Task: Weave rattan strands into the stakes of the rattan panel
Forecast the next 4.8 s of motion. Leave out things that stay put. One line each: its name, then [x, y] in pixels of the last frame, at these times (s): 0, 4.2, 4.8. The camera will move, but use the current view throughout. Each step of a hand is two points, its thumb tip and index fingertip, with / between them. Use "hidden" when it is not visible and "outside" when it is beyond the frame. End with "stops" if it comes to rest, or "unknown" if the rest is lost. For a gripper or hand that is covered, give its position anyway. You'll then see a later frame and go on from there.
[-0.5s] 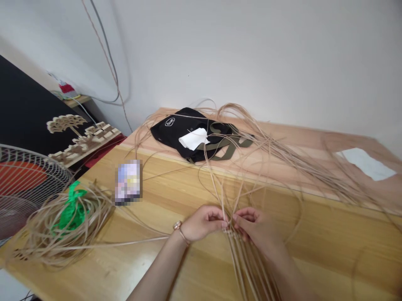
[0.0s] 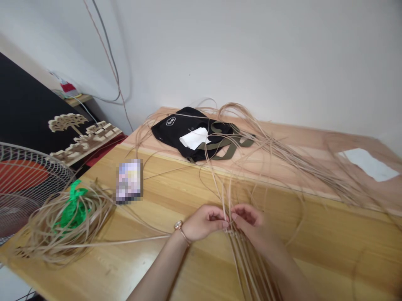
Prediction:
rattan weaving strand: [231, 209] [231, 204] [241, 222]
right hand: [231, 215]/[229, 213] [230, 205]/[225, 198] [255, 224]/[245, 218]

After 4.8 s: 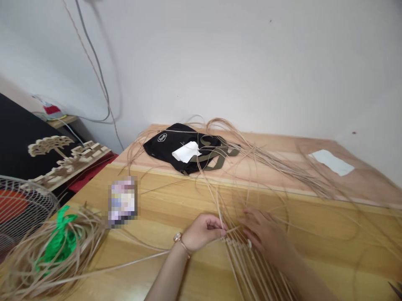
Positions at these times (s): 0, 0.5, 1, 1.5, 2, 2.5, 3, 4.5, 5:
rattan weaving strand: [237, 227] [245, 224] [242, 236] [238, 251] [218, 252] [217, 255] [213, 257] [210, 258] [207, 266]
left hand: [231, 235]/[229, 233] [228, 234]/[229, 232] [228, 235]/[229, 232] [228, 233]/[228, 233] [227, 227]/[225, 232] [228, 236]/[224, 232] [229, 242]/[224, 233] [228, 243]/[226, 236] [230, 239]/[226, 235]
right hand: [249, 228]/[240, 222] [258, 228]/[250, 221] unknown

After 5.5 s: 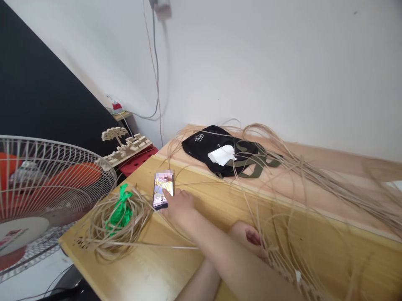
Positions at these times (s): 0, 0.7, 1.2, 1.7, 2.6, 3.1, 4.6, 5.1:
woven rattan panel with long stakes: [291, 276] [288, 273] [290, 278] [281, 269] [278, 268] [277, 268] [276, 268] [289, 269]

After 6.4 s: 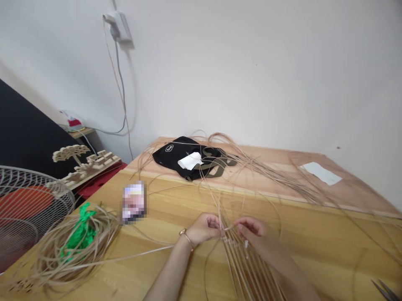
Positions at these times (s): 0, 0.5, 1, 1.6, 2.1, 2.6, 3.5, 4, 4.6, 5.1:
rattan weaving strand: [206, 261] [205, 261] [205, 260] [204, 264] [204, 263] [203, 266] [232, 264] [232, 264] [230, 266] [229, 266]
left hand: [227, 235]/[225, 233] [226, 237]/[225, 232] [225, 236]/[223, 231] [224, 234]/[220, 231] [223, 231]/[220, 227] stops
right hand: [238, 224]/[233, 227] [231, 209]/[220, 205] [222, 210]/[215, 207] [227, 217]/[226, 218] [241, 232]/[231, 227] [254, 251]/[243, 245] [243, 281]/[232, 263] [242, 278]/[231, 263] [240, 276]/[230, 265] [240, 280]/[229, 267]

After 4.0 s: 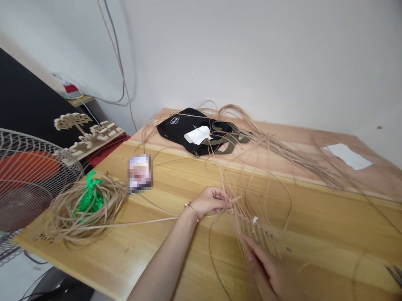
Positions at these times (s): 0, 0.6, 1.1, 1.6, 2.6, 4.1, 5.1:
rattan weaving strand: [240, 239] [238, 241] [238, 241] [237, 241] [236, 242] [217, 223] [251, 225]
right hand: [251, 254]/[239, 237] [249, 252]/[238, 239] [249, 255]/[237, 242] [248, 254]/[236, 241] [245, 258]/[235, 244] [217, 229]/[216, 233] [255, 227]/[250, 222]

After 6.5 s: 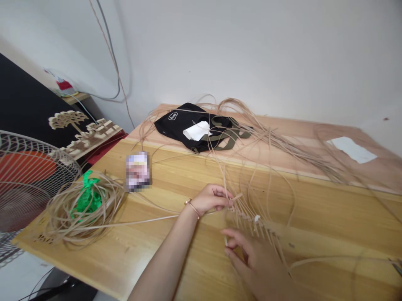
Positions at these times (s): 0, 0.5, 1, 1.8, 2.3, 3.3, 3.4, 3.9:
rattan weaving strand: [226, 241] [227, 241] [228, 239] [225, 236] [226, 237] [238, 255] stops
right hand: [232, 249]/[220, 235] [233, 251]/[221, 237] [234, 248]/[225, 236] [230, 248]/[226, 246] [230, 245]/[222, 235] [247, 229]/[242, 229] [248, 229]/[242, 229] [243, 231]/[243, 227]

